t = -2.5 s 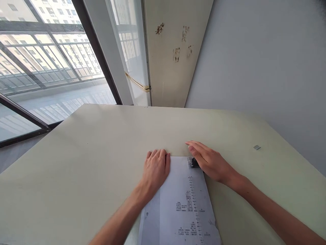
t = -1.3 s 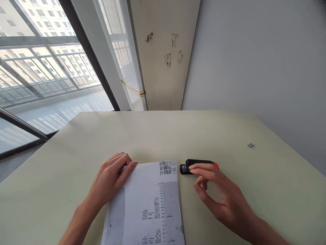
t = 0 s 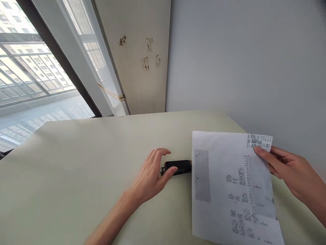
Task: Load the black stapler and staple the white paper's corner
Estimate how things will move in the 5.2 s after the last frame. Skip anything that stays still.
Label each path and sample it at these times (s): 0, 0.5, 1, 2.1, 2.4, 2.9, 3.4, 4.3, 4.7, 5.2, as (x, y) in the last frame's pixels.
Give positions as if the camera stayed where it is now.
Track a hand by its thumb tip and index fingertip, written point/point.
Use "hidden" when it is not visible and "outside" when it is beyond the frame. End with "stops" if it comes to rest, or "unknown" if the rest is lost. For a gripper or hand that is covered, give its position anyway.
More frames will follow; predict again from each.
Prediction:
black stapler: (178, 167) (169, 168) (159, 169) (159, 171) (158, 172) (158, 173) (158, 172) (157, 173) (151, 179) (135, 191)
white printed paper: (200, 186) (218, 175) (210, 173) (212, 171) stops
strip of staples: hidden hidden hidden hidden hidden hidden hidden (136, 179) (130, 176) (122, 172)
left hand: (173, 168)/(171, 156) (163, 172)/(165, 165) (153, 174)/(155, 166) (153, 177)/(154, 167) (152, 182)/(149, 164) (138, 179)/(137, 162) (118, 158)/(126, 161) (113, 157)/(124, 159) (112, 158)/(123, 159) (119, 162)/(126, 160)

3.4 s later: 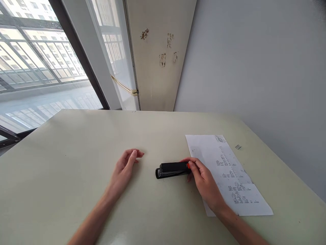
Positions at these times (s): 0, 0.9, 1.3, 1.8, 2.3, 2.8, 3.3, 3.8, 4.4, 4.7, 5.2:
black stapler: (173, 169) (173, 170) (169, 175) (155, 185) (168, 167) (175, 163) (170, 162) (152, 142) (136, 130) (137, 127) (137, 127)
strip of staples: hidden (151, 174) (147, 170) (140, 165) (139, 172) (140, 181) (135, 178) (130, 176) (134, 172) (135, 172) (153, 174)
left hand: (137, 150)/(141, 154) (131, 149)/(141, 153) (129, 150)/(140, 152) (134, 155)/(142, 153) (135, 157)/(142, 154) (148, 161)/(150, 151) (158, 171)/(159, 157) (134, 157)/(137, 156) (128, 154)/(138, 152) (128, 154)/(140, 150) (133, 154)/(145, 153)
right hand: (190, 160)/(182, 161) (177, 172)/(175, 170) (172, 176)/(173, 179) (159, 178)/(156, 192) (171, 165)/(171, 171) (177, 167)/(178, 166) (170, 165)/(172, 164) (153, 145)/(155, 141) (140, 131)/(141, 123) (142, 154)/(140, 148) (158, 174)/(156, 171)

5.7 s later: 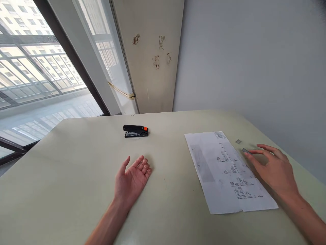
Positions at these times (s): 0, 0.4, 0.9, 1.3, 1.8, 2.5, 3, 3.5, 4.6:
white printed paper: (227, 171) (227, 171) (227, 171) (227, 171) (227, 171) (227, 171) (227, 171) (224, 176) (214, 189)
strip of staples: (238, 142) (238, 142) (238, 142) (238, 142) (238, 142) (238, 142) (238, 142) (235, 140) (215, 149)
left hand: (134, 158)/(141, 157) (134, 158)/(140, 156) (136, 158)/(140, 157) (136, 158)/(140, 156) (137, 158)/(140, 156) (137, 158)/(140, 157) (137, 158)/(140, 157) (137, 158)/(140, 157) (154, 168)/(159, 169)
right hand: (247, 154)/(248, 154) (243, 152)/(244, 149) (209, 151)/(207, 153) (206, 153)/(204, 156) (205, 153)/(203, 156) (205, 153)/(203, 156) (217, 145)/(215, 144) (215, 148)/(219, 139) (214, 150)/(212, 146)

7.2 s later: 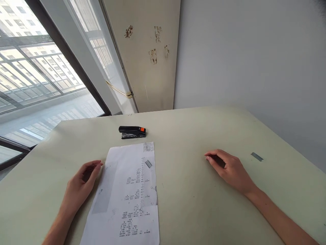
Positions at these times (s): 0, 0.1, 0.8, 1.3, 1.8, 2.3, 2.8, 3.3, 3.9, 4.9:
black stapler: (132, 132) (132, 132) (132, 132) (132, 132) (133, 131) (144, 129) (208, 169) (208, 169) (206, 170) (204, 171)
left hand: (101, 166)/(100, 164) (102, 166)/(100, 165) (108, 144)/(106, 142) (130, 134)/(118, 118) (138, 134)/(133, 130) (150, 134)/(143, 128) (208, 175)/(199, 166) (208, 178)/(205, 163) (186, 188)/(193, 174) (189, 185)/(191, 176)
right hand: (209, 158)/(205, 158) (209, 158)/(205, 158) (210, 158)/(205, 159) (210, 157)/(206, 159) (210, 157)/(205, 158) (210, 157)/(205, 158) (217, 149)/(209, 152) (215, 151)/(208, 154) (215, 151)/(208, 153) (211, 159)/(202, 160)

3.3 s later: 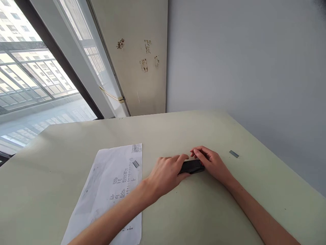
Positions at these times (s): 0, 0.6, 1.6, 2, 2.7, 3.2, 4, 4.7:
black stapler: (190, 167) (188, 168) (185, 169) (185, 174) (185, 168) stops
strip of staples: (136, 164) (136, 164) (136, 164) (136, 164) (136, 164) (136, 164) (138, 159) (145, 163)
left hand: (189, 175)/(187, 162) (168, 184)/(174, 171) (171, 182)/(173, 173) (173, 182)/(172, 179) (159, 175)/(160, 173) (135, 169)/(140, 159) (137, 161)/(138, 161) (141, 163)/(145, 162)
right hand: (195, 150)/(191, 154) (196, 150)/(191, 153) (191, 157)/(185, 159) (181, 182)/(181, 173) (184, 174)/(185, 169) stops

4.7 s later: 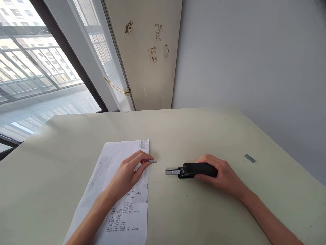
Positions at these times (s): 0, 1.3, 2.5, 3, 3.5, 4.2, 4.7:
strip of staples: (152, 161) (182, 194) (182, 191) (182, 187) (172, 172) stops
left hand: (149, 162)/(153, 161) (173, 197)/(180, 198) (182, 195)/(183, 191) (176, 187)/(179, 183) (168, 175)/(171, 173) stops
right hand: (195, 174)/(195, 169) (186, 191)/(184, 188) (184, 191)/(184, 189) (186, 188)/(184, 183) (196, 176)/(189, 172) stops

